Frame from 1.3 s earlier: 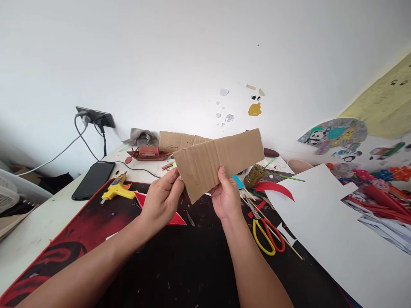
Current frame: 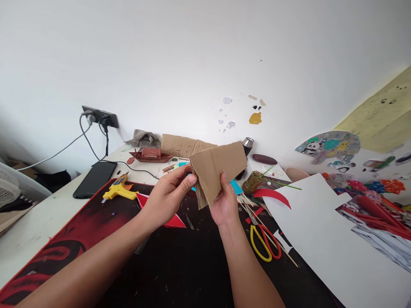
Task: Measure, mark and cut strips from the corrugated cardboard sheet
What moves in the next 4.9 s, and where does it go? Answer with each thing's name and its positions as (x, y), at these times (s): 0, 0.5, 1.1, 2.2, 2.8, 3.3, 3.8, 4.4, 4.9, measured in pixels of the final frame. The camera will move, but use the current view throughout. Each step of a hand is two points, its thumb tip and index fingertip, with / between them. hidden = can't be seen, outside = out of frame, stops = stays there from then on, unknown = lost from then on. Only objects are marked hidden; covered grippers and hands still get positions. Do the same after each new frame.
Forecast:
brown corrugated cardboard sheet: (216, 168) (219, 167) (212, 158) (206, 157) (205, 159) (207, 163) (203, 162) (203, 163) (176, 139)
left hand: (203, 175)/(206, 175) (208, 173)/(217, 179) (198, 161)/(209, 168) (197, 162)/(208, 158) (197, 161)/(208, 166) (188, 175)/(193, 147) (191, 179)/(191, 140) (188, 194)/(189, 144) (169, 165)/(156, 127)
right hand: (223, 171)/(216, 168) (225, 170)/(215, 168) (216, 159)/(208, 162) (209, 157)/(206, 165) (210, 158)/(204, 163) (215, 163)/(211, 161) (212, 163)/(207, 160) (211, 165)/(204, 166) (209, 180)/(205, 190)

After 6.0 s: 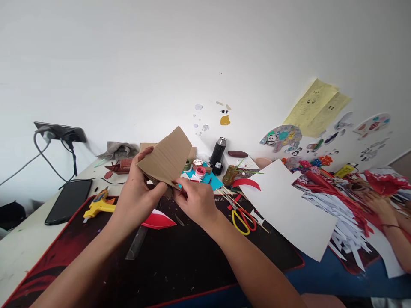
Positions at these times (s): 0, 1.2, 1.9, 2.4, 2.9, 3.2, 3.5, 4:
brown corrugated cardboard sheet: (166, 158) (166, 162) (179, 166) (182, 183) (187, 191) (188, 194) (183, 187) (185, 217)
left hand: (168, 180)/(153, 149) (161, 185)/(149, 153) (183, 197)/(168, 137) (186, 190)/(177, 148) (193, 186)/(185, 152) (193, 185)/(184, 153) (197, 187)/(179, 149) (195, 188)/(193, 166)
right hand: (174, 188)/(169, 187) (176, 187)/(174, 187) (178, 173)/(187, 181) (191, 170)/(191, 175) (191, 173)/(193, 175) (192, 173)/(193, 173) (195, 175)/(196, 176) (195, 177)/(196, 183)

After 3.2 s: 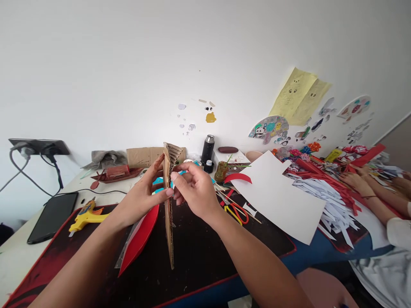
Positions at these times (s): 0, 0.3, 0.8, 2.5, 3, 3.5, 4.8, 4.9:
brown corrugated cardboard sheet: (170, 195) (165, 189) (167, 219) (156, 211) (160, 217) (163, 218) (159, 222) (160, 222)
left hand: (175, 185)/(166, 154) (179, 187)/(160, 151) (176, 188)/(177, 167) unknown
right hand: (167, 174)/(173, 174) (174, 175)/(177, 177) (172, 177)/(176, 183) (186, 182)/(186, 189) (182, 185)/(184, 189) (185, 183)/(185, 185) (179, 192)/(183, 198) (178, 194)/(181, 196)

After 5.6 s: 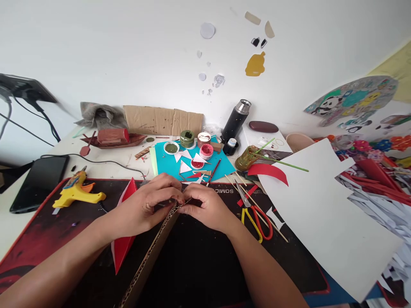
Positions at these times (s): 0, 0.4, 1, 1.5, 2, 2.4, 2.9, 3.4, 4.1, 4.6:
brown corrugated cardboard sheet: (151, 255) (150, 257) (145, 257) (147, 264) (145, 262) (145, 260) (136, 266) (171, 221) (179, 207) (181, 212)
left hand: (173, 199)/(184, 205) (174, 196)/(176, 207) (170, 191)/(171, 203) (176, 195)/(178, 208) (174, 194)/(176, 208) (159, 196)/(168, 207) (152, 198)/(159, 192) (105, 146)/(116, 145) (154, 153)/(148, 157) (170, 163)/(162, 157)
right hand: (172, 209)/(178, 206) (172, 209)/(174, 207) (174, 205)/(173, 206) (170, 214)/(180, 215) (174, 214)/(179, 214) (183, 207)/(180, 213) (185, 203)/(184, 201) (201, 196)/(190, 178) (189, 189)/(189, 188) (189, 194)/(191, 196)

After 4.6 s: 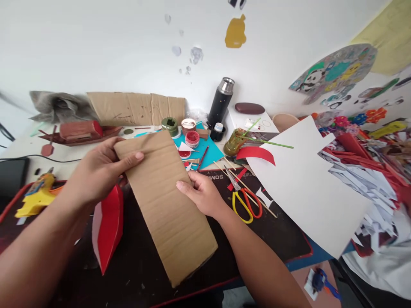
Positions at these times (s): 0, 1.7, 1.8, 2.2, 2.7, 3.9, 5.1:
brown corrugated cardboard sheet: (167, 204) (156, 239) (175, 218) (159, 235) (164, 231) (163, 221) (167, 216)
left hand: (147, 153)/(140, 148) (114, 161)/(141, 177) (108, 171)/(136, 181) (95, 213)/(129, 172) (119, 199)/(141, 176) (101, 200)/(100, 214) (109, 190)/(118, 183)

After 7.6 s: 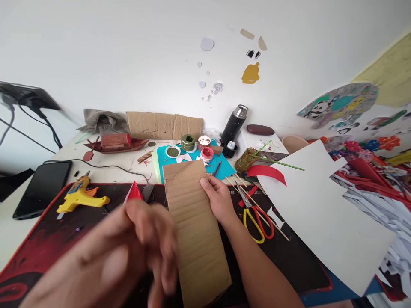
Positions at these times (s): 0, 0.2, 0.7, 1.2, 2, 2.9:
brown corrugated cardboard sheet: (196, 229) (199, 227) (204, 231) (211, 233) (212, 232) (201, 231)
right hand: (200, 178)/(196, 185) (206, 175)/(198, 180) (205, 177)/(195, 183) (203, 177)/(194, 191) (198, 179)/(194, 197) (198, 181)/(190, 192)

